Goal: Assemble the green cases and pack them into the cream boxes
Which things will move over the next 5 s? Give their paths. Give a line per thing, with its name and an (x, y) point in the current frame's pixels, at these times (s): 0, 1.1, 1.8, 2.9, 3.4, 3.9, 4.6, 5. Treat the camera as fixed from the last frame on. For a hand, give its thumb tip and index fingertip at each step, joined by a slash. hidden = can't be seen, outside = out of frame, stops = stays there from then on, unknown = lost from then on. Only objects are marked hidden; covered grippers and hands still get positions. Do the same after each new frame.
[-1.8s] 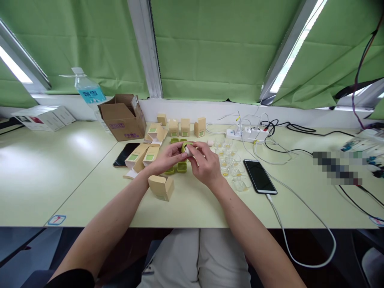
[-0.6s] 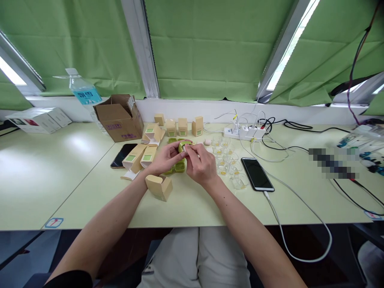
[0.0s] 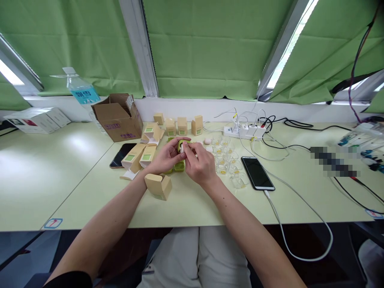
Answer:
green case lid: (181, 146) (170, 137) (174, 140) (184, 147) (185, 146) (188, 147) (195, 145) (198, 142)
pale pink cylindrical insert: (183, 148) (177, 136) (180, 139) (191, 148) (191, 148) (192, 150) hidden hidden
clear plastic case cup: (238, 182) (238, 182) (212, 143) (192, 149) (192, 149) (193, 152) (193, 151) (196, 147)
cream carton: (158, 186) (158, 186) (158, 186) (158, 186) (158, 186) (158, 186) (159, 187) (178, 185)
left hand: (189, 155)/(191, 140) (177, 145)/(174, 130) (180, 149)/(178, 132) (183, 154)/(185, 139) (185, 154)/(184, 140) (185, 152)/(187, 140) (162, 187)/(141, 165) (172, 187)/(173, 167)
right hand: (186, 152)/(181, 142) (238, 166)/(236, 165) (212, 150)/(218, 151) (188, 156)/(189, 140) (187, 156)/(189, 140) (185, 158)/(187, 141) (194, 153)/(194, 139) (195, 152)/(197, 138)

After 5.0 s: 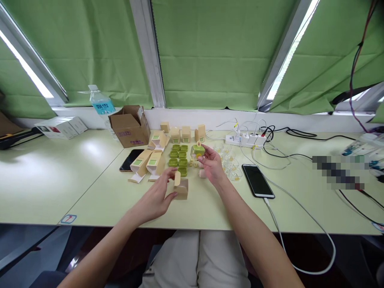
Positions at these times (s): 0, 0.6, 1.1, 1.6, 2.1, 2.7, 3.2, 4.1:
green case lid: (199, 150) (207, 151) (185, 176) (189, 181) (188, 185) hidden hidden hidden
clear plastic case cup: (197, 154) (200, 154) (179, 179) hidden hidden hidden hidden hidden
cream carton: (181, 188) (186, 183) (184, 191) (186, 190) (186, 188) stops
left hand: (175, 190)/(177, 171) (181, 181)/(183, 177) (179, 183)/(186, 171) (177, 186)/(185, 167) (177, 184)/(186, 165) (185, 179)/(181, 170) (185, 184)/(187, 183) (188, 192)/(193, 176)
right hand: (196, 158)/(199, 145) (198, 160)/(206, 147) (182, 188)/(181, 169) (192, 188)/(186, 175) (193, 190)/(185, 182) (197, 184)/(192, 184) (198, 186)/(193, 185) (207, 185)/(200, 179)

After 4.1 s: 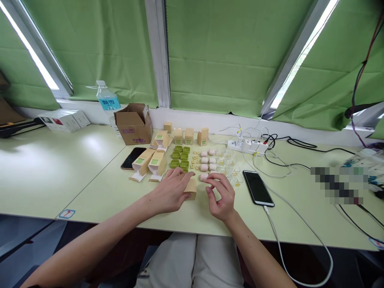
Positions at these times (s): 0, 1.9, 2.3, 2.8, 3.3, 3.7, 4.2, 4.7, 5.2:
cream carton: (190, 189) (176, 126) stops
green case lid: hidden (183, 172) (183, 172) (183, 173) (182, 160) (184, 151) (186, 156) (194, 161) (193, 159)
left hand: (189, 194)/(195, 178) (174, 133)/(176, 128) (172, 134)/(174, 133) (185, 178)/(186, 170) (183, 165)/(184, 154) (188, 155)/(186, 143) (188, 161)/(188, 149) (195, 163)/(195, 155) (190, 157)/(198, 151)
right hand: (209, 188)/(203, 182) (204, 195)/(197, 187) (202, 191)/(200, 195) (206, 182)/(205, 187) (196, 169)/(196, 167) (197, 167)/(195, 168) (201, 156)/(204, 159) (208, 152)/(209, 152) (199, 159)/(198, 156)

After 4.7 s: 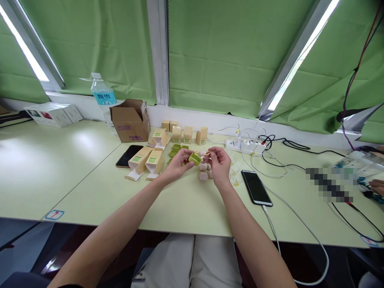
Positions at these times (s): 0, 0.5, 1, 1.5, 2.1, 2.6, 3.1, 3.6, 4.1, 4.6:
green case lid: (194, 159) (193, 157) (195, 160) (195, 160) (197, 162) (194, 156) (196, 156) (196, 157) (196, 157) (188, 149)
small yellow ring pin: (206, 154) (199, 157) (198, 161) hidden hidden (194, 157) hidden hidden hidden hidden
left hand: (195, 161)/(195, 154) (191, 155)/(199, 150) (193, 159)/(200, 153) (194, 159)/(201, 154) (197, 161)/(202, 155) (191, 154)/(197, 150) (191, 155)/(197, 154) (192, 156)/(194, 156) (192, 155)/(194, 155) (185, 149)/(188, 146)
right hand: (209, 150)/(210, 151) (200, 157)/(199, 155) (199, 158)/(194, 159) (198, 159)/(195, 160) (200, 159)/(197, 165) (195, 164)/(194, 156) (196, 161)/(190, 158) (195, 163)/(189, 160) (195, 162)/(190, 160) (210, 171)/(207, 166)

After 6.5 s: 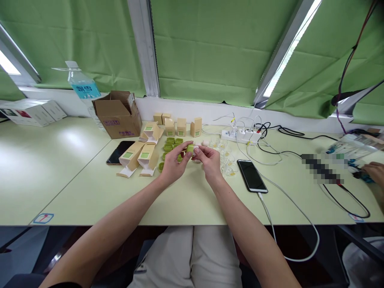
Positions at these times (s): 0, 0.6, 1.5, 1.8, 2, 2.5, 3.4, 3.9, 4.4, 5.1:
green case lid: (190, 150) (183, 146) (185, 150) (185, 149) (182, 147) (178, 143) (180, 143) (184, 146) (189, 149) (194, 150)
pale pink cylindrical insert: (196, 150) (187, 148) (189, 152) (188, 152) (183, 150) (181, 144) (186, 143) (190, 146) (196, 152) (199, 153)
clear plastic case cup: hidden hidden hidden hidden hidden hidden (211, 141) (198, 151) (198, 153) (200, 154)
left hand: (193, 153)/(192, 143) (189, 151)/(189, 138) (192, 153)/(194, 144) (191, 154)/(193, 145) (186, 152)/(190, 143) (178, 149)/(185, 139) (187, 151)/(183, 137) (188, 153)/(185, 138) (190, 156)/(191, 141) (193, 160)/(196, 142)
right hand: (193, 147)/(193, 149) (189, 155)/(188, 142) (191, 156)/(183, 147) (189, 157)/(189, 139) (189, 157)/(194, 137) (219, 147)/(218, 139) (210, 146)/(218, 141) (200, 149)/(199, 140) (195, 152)/(195, 144) (192, 154)/(195, 146)

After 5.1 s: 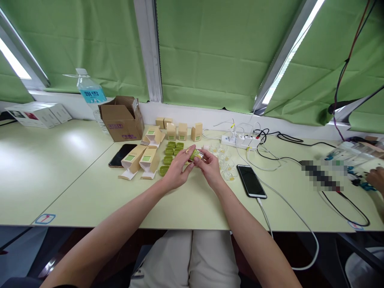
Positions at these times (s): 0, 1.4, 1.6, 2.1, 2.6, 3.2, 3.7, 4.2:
green case lid: (194, 154) (214, 144) (219, 143) (216, 146) (206, 171) (191, 175) (189, 182) (190, 182)
small yellow ring pin: hidden hidden hidden (224, 145) (214, 170) (191, 175) hidden hidden
pale pink cylindrical insert: (199, 158) (209, 146) (212, 145) (209, 148) (196, 172) hidden hidden hidden
clear plastic case cup: (200, 158) (209, 147) (212, 146) (208, 149) (195, 172) hidden hidden hidden
cream carton: (171, 131) (184, 130) (194, 162) (192, 180) (188, 181) (186, 186) (185, 184) (188, 185)
left hand: (194, 164)/(197, 146) (177, 133)/(175, 125) (181, 161)/(186, 157) (188, 173)/(188, 162) (182, 174)/(190, 171) (182, 179)/(188, 165) (182, 177)/(189, 165) (186, 176)/(186, 169)
right hand: (193, 158)/(196, 151) (212, 148)/(216, 140) (217, 147)/(220, 141) (214, 152)/(219, 144) (200, 180)/(205, 162) (193, 183)/(190, 171) (189, 188)/(189, 181) (199, 177)/(198, 177)

